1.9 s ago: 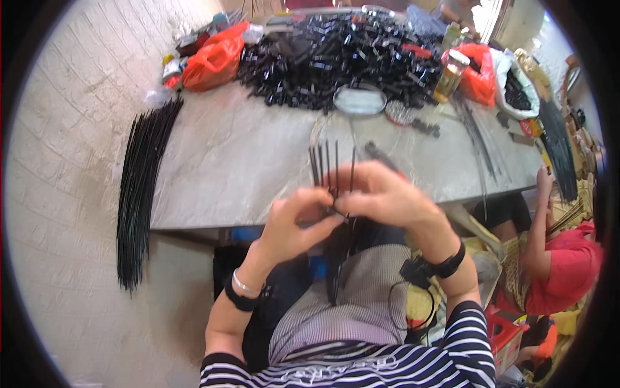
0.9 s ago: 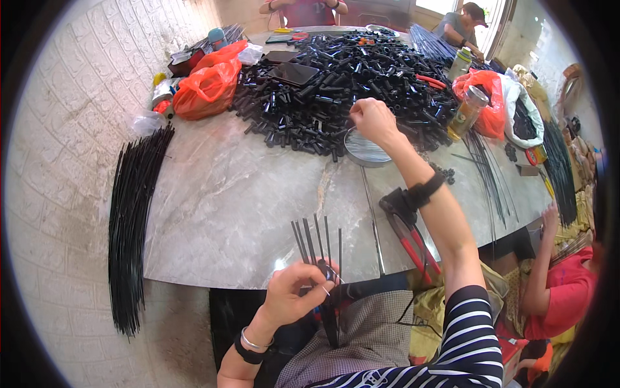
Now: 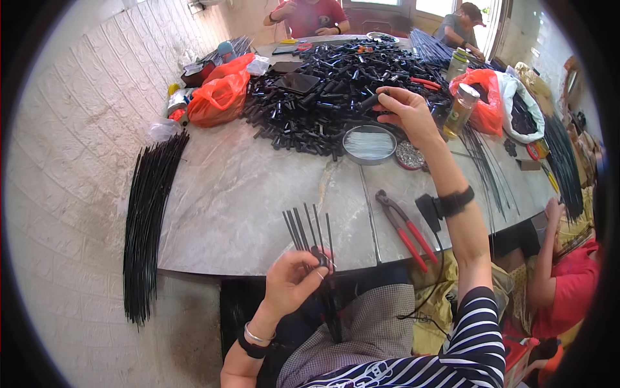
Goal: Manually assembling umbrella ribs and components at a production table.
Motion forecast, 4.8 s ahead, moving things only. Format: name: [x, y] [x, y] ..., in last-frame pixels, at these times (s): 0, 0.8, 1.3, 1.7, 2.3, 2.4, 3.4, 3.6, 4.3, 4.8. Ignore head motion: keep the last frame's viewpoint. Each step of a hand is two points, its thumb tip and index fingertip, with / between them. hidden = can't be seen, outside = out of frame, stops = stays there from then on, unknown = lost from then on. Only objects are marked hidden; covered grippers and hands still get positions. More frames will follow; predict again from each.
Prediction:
bundle of black umbrella ribs: [322, 272] [323, 284] [318, 283] [322, 284] [326, 284] [328, 283] [330, 286] [329, 289] [332, 287] [335, 288]
black plastic umbrella runner: [370, 101] [370, 229] [317, 254] [328, 256] [331, 262] [333, 264] [337, 270] [333, 283] [338, 263] [339, 247]
left hand: [321, 272]/[313, 261] [324, 273]/[316, 254] [324, 271]/[303, 225] [332, 271]/[318, 246] [332, 273]/[324, 254] [335, 273]/[327, 255] [337, 277]/[331, 253] [337, 283]/[331, 255] [335, 279]/[332, 250] [334, 283]/[334, 248]
right hand: [381, 97]/[376, 92] [396, 221]/[378, 202] [343, 239]/[319, 232] [347, 242]/[326, 246] [349, 253]/[330, 253] [345, 257]/[326, 252] [352, 261]/[331, 259] [354, 274]/[330, 273] [354, 263]/[332, 256] [347, 298]/[342, 239]

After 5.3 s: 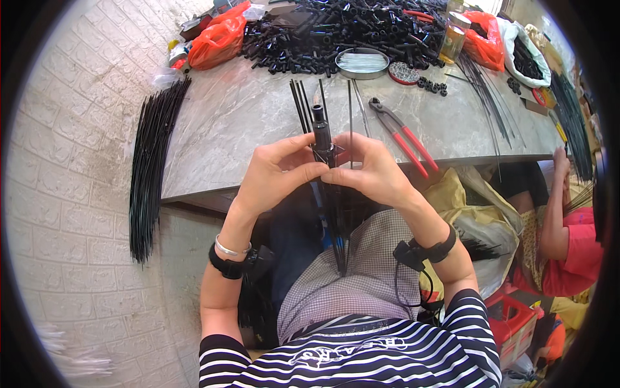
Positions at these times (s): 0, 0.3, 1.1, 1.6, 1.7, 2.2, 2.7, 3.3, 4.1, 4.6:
black plastic umbrella runner: [322, 133] [315, 133] [300, 136] [298, 133] [298, 134] [293, 138] [296, 140] [298, 141] [290, 143] [292, 144]
left hand: [318, 169]/[319, 136] [316, 163]/[313, 138] [309, 166]/[310, 139] [306, 165]/[309, 136] [306, 163]/[309, 138] [303, 165]/[303, 141] [305, 166]/[308, 143] [308, 167]/[309, 143] [300, 170]/[304, 146] [301, 172]/[302, 148]
right hand: [328, 176]/[327, 152] [323, 177]/[337, 164] [324, 170]/[331, 167] [324, 168]/[324, 163] [322, 167]/[324, 164] [321, 169]/[320, 165] [322, 174]/[320, 171] [326, 173]/[322, 169] [319, 178]/[318, 169] [315, 180]/[326, 175]

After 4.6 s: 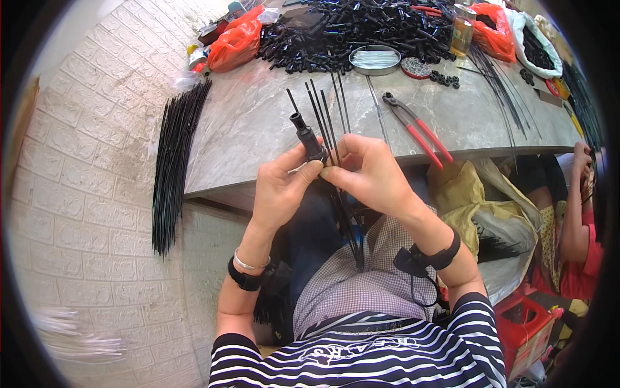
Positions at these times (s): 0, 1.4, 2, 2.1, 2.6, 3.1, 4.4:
bundle of black umbrella ribs: [338, 177] [340, 185] [346, 184] [346, 185] [336, 159] [332, 153] [375, 151]
black plastic umbrella runner: [307, 137] [296, 146] [309, 145] [310, 147] [320, 168] hidden [356, 119]
left hand: [316, 164]/[317, 141] [310, 173]/[309, 145] [320, 175]/[321, 149] [322, 178]/[321, 151] [326, 178]/[326, 158] [293, 139]/[296, 126] [355, 143]/[358, 127]
right hand: [330, 171]/[340, 166] [337, 174]/[350, 144] [340, 174]/[345, 170] [341, 177]/[345, 172] [344, 181]/[349, 146] [345, 196]/[327, 173] [376, 165]/[391, 158]

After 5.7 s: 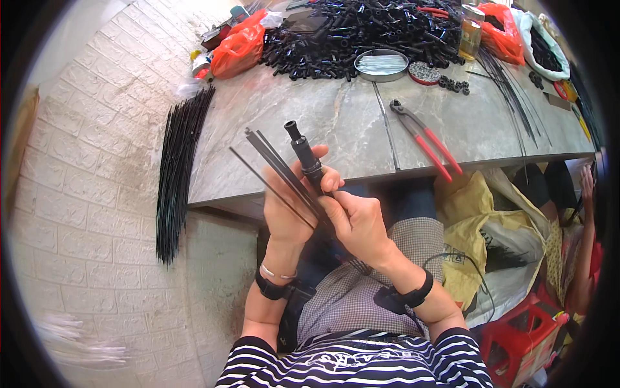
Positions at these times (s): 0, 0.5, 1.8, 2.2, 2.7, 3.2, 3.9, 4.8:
bundle of black umbrella ribs: [308, 202] [295, 207] [293, 217] [292, 209] [280, 201] [293, 187] [298, 174] [216, 157]
black plastic umbrella runner: [305, 153] [288, 163] [294, 179] [289, 168] [283, 153] [314, 123] hidden [162, 105]
red-handled pincers: [424, 137] [424, 137] [424, 137] [424, 137] [424, 137] [424, 137] [424, 137] [423, 118]
left hand: [262, 174]/[322, 146] [286, 184]/[313, 157] [278, 199]/[324, 171] [278, 186]/[316, 165] [266, 182]/[299, 136] [304, 165]/[334, 109] [307, 116]/[320, 104] [146, 108]/[193, 90]
right hand: [325, 201]/[329, 204] [333, 212]/[334, 202] [318, 203]/[320, 200] [309, 192]/[314, 188] [318, 180]/[316, 159] [351, 173]/[349, 149] [427, 135]/[410, 124] [425, 131]/[429, 127]

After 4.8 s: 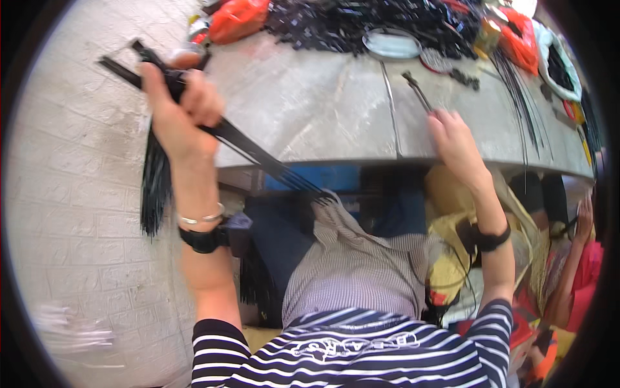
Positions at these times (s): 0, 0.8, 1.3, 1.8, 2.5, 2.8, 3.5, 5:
bundle of black umbrella ribs: [213, 126] [295, 152] [297, 153] [301, 152] [306, 154] [307, 156] [302, 156] [297, 161]
black plastic umbrella runner: [160, 68] [303, 106] [307, 107] [313, 107] [321, 110] [322, 114] [315, 117] [302, 127]
red-handled pincers: [429, 110] [376, 149] [377, 152] [382, 152] [380, 173] [381, 182] [373, 178] [361, 208]
left hand: [141, 71]/[195, 53] [292, 118]/[332, 114] [302, 119]/[335, 117] [309, 119]/[341, 118] [311, 125]/[350, 122] [313, 133]/[351, 123] [301, 139]/[347, 128] [275, 144]/[338, 141]
right hand: [430, 122]/[434, 119] [403, 168]/[391, 135] [410, 172]/[393, 138] [412, 174]/[400, 138] [394, 208]/[405, 180] [395, 224]/[390, 189] [398, 233]/[388, 206] [394, 224]/[365, 206]

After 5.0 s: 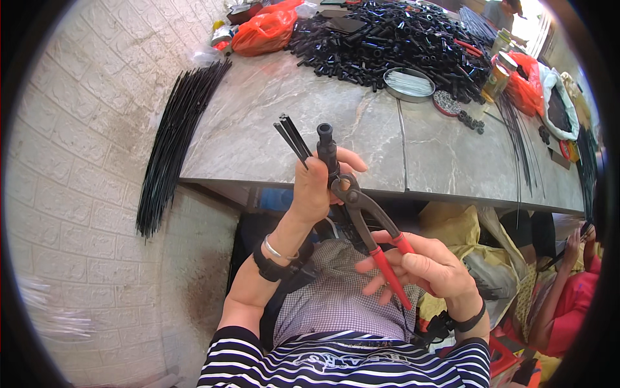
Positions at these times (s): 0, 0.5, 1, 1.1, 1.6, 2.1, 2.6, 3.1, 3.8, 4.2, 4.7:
bundle of black umbrella ribs: [318, 184] [319, 182] [318, 173] [316, 168] [318, 169] [318, 172] [322, 175] [303, 195] [299, 238] [305, 234] [298, 221]
black plastic umbrella runner: [327, 151] [325, 150] [325, 145] [320, 139] [304, 138] [305, 147] [306, 149] [279, 163] [271, 205] [280, 204] [279, 194]
red-handled pincers: [377, 236] [380, 233] [383, 244] [387, 228] [422, 149] stops
left hand: [303, 164]/[357, 169] [298, 165]/[358, 166] [302, 152]/[360, 159] [298, 144]/[356, 149] [291, 141]/[324, 157] [293, 149]/[328, 161] [294, 151]/[327, 161] [264, 164]/[301, 172] [254, 210]/[298, 212] [265, 210]/[306, 212] [265, 199]/[304, 201]
right hand: [408, 253]/[376, 234] [407, 249]/[376, 247] [407, 261]/[388, 273] [411, 241]/[388, 239] [434, 156]/[433, 139] [447, 105]/[444, 104] [454, 96]/[453, 98] [466, 121]/[463, 123] [423, 203]/[422, 202] [418, 194]/[413, 192] [401, 147]/[396, 141]

